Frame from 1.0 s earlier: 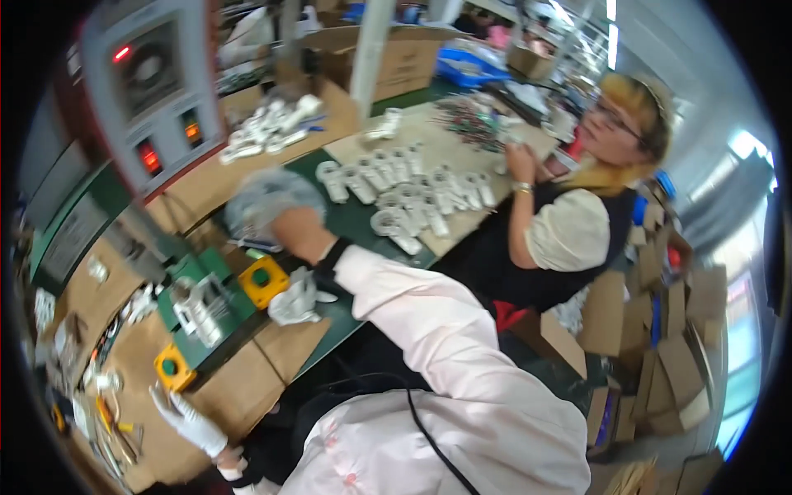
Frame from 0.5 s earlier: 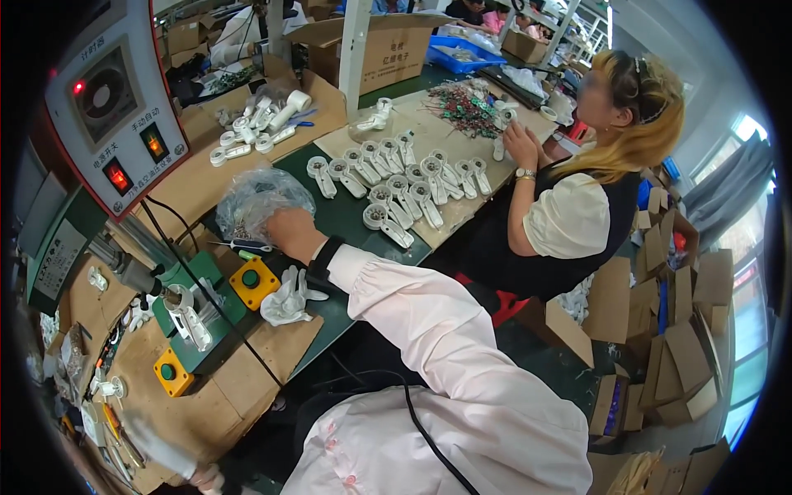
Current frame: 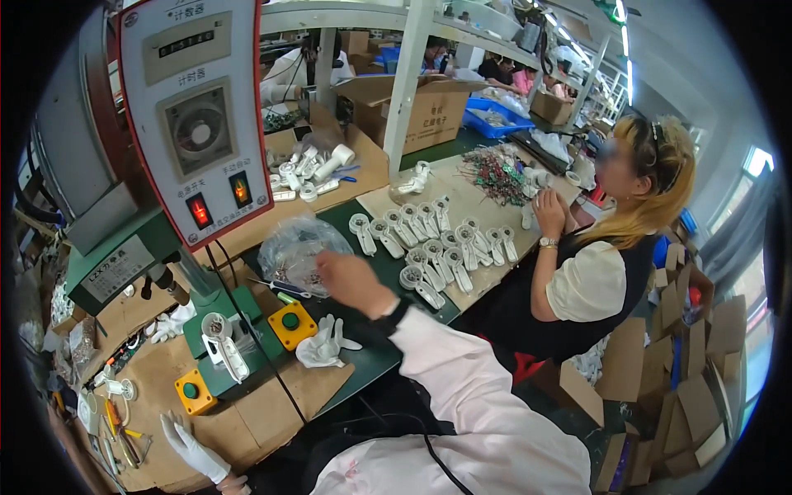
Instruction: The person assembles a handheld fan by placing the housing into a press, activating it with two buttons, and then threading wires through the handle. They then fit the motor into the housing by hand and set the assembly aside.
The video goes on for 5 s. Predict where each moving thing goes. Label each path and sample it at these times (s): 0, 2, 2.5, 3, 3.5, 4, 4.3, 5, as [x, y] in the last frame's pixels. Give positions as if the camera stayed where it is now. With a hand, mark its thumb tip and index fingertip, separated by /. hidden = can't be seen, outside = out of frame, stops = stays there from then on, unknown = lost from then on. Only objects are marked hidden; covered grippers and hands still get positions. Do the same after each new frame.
white fan housing: [224, 344] [224, 344] [224, 344] [224, 344] [224, 344] [224, 344] [225, 357] [163, 352]
left hand: [175, 422]/[161, 408] [170, 438]/[155, 426] [185, 429]/[157, 415] [196, 420]/[168, 405] [181, 436]/[158, 424] [200, 398]/[212, 379] [205, 394]/[217, 373] [157, 387]/[164, 381]
right hand: [331, 259]/[329, 258] [180, 358]/[179, 356] [260, 360]/[242, 341] [268, 363]/[250, 345] [298, 389]/[288, 380] unknown

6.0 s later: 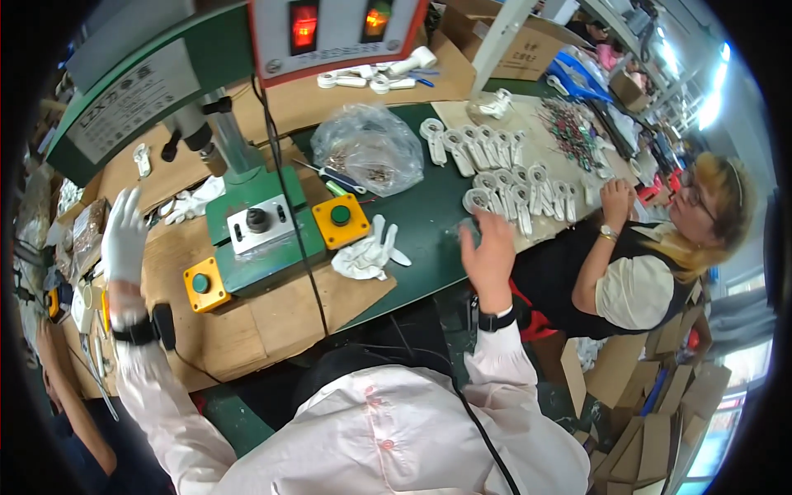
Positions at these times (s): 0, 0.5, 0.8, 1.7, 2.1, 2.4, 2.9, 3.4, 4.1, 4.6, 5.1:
white fan housing: [479, 204] [464, 221] [446, 237] [361, 306] [361, 307] [358, 307] [352, 312] stops
left hand: [131, 213]/[139, 198] [150, 335]/[149, 301] [274, 331]/[286, 291] [317, 301]/[358, 285] [317, 302]/[356, 285] [313, 303]/[350, 283] [310, 309]/[339, 286] stops
right hand: [461, 231]/[471, 216] [470, 235]/[483, 221] [439, 260]/[456, 239] [378, 326]/[370, 295] [381, 317]/[368, 293] [378, 316]/[364, 294] [353, 321]/[339, 314] [347, 323]/[336, 317] [348, 324]/[336, 317] [344, 326]/[336, 317] [339, 324]/[332, 316]

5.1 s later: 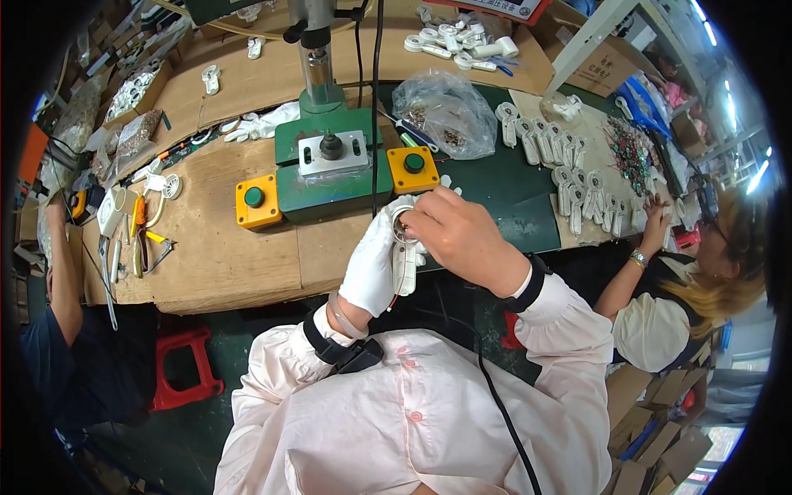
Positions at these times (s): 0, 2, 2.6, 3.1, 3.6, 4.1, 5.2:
white fan housing: [405, 249] [417, 241] [421, 246] [420, 244] [436, 244] [453, 254] [433, 225]
loose white glove: [443, 186] [443, 186] [443, 186] [443, 186] [443, 186] [443, 186] [501, 203]
right hand: [413, 234]/[411, 222] [428, 259]/[425, 253] [433, 264]/[428, 256] [432, 263]/[430, 254] [432, 273]/[442, 247] [445, 282]/[446, 258] [483, 204]/[485, 197]

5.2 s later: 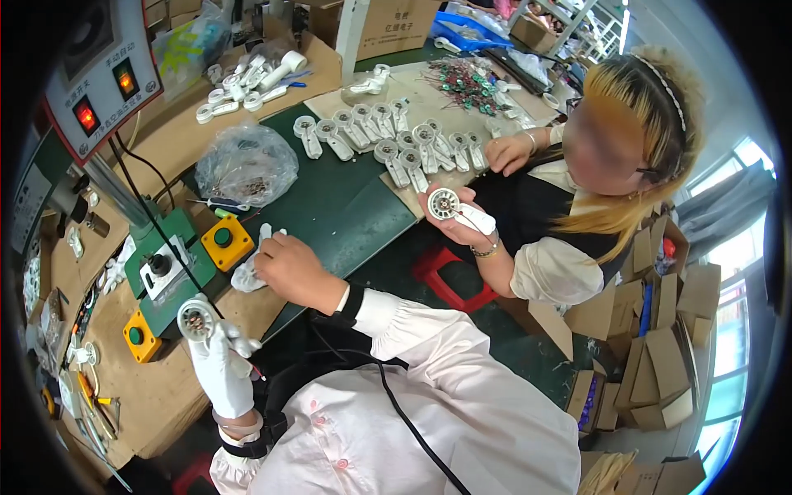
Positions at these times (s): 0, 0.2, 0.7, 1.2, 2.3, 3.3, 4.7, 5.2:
white fan housing: [204, 330] [233, 321] [278, 312] [289, 367] [291, 380] [236, 336] [221, 335] [221, 335]
loose white glove: [251, 269] [264, 253] [311, 268] [285, 318] [279, 323] [275, 233] stops
left hand: [212, 331]/[197, 303] [238, 324]/[228, 300] [280, 324]/[279, 307] [274, 334]/[284, 331] [262, 357]/[268, 342] [181, 351]/[206, 326] [177, 354]/[192, 334] [178, 356]/[193, 338]
right hand: [261, 266]/[260, 258] [271, 261]/[265, 254] [302, 278]/[287, 273] [290, 321]/[277, 314] [268, 329]/[260, 324] [246, 391]/[235, 377] [240, 390]/[225, 386] [228, 391]/[210, 379]

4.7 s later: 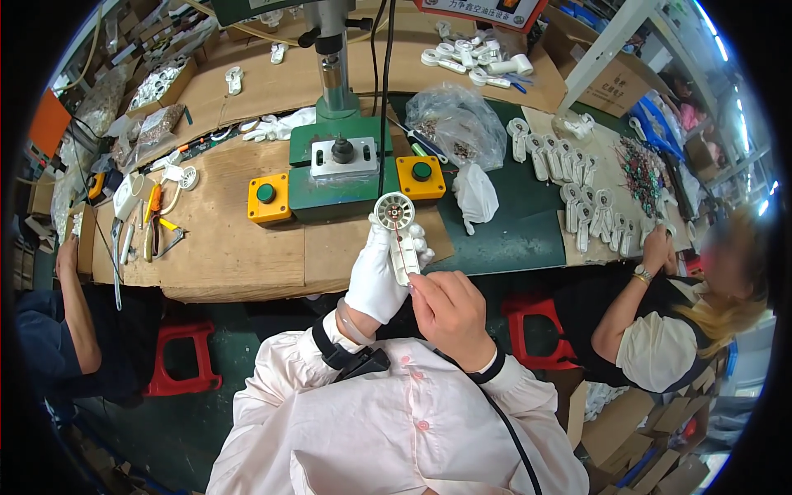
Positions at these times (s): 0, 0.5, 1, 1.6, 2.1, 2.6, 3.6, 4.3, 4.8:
white fan housing: [398, 235] [398, 235] [357, 186] [336, 159] stops
left hand: [373, 220]/[404, 214] [370, 222]/[400, 218] [314, 207]/[345, 189] [297, 175]/[323, 159] [260, 208]/[236, 179] [264, 207]/[244, 170] [234, 217]/[219, 195] stops
right hand: [420, 290]/[418, 277] [417, 283]/[420, 261] [330, 183]/[330, 133] [309, 140]/[304, 102] [403, 175]/[401, 147] [414, 162]/[412, 139] [448, 133]/[449, 131] [436, 109]/[438, 100] [305, 103]/[306, 99]

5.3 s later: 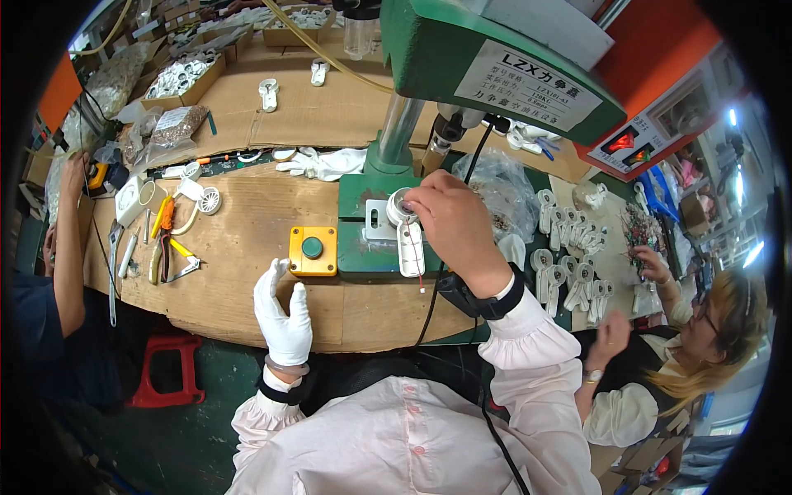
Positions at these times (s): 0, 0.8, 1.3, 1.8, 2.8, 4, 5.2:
white fan housing: [408, 233] [408, 233] [408, 233] [408, 233] [413, 247] [420, 284] hidden
left hand: [296, 287]/[276, 261] [349, 282]/[322, 244] [318, 278]/[286, 252] [313, 282]/[283, 257] [392, 273]/[377, 231] [431, 290]/[416, 252] [309, 127]/[302, 91]
right hand: [413, 205]/[411, 200] [480, 268]/[487, 241] [468, 298]/[472, 282] [455, 266]/[413, 266] [426, 300]/[406, 277] [440, 336]/[426, 329] [562, 286]/[564, 276]

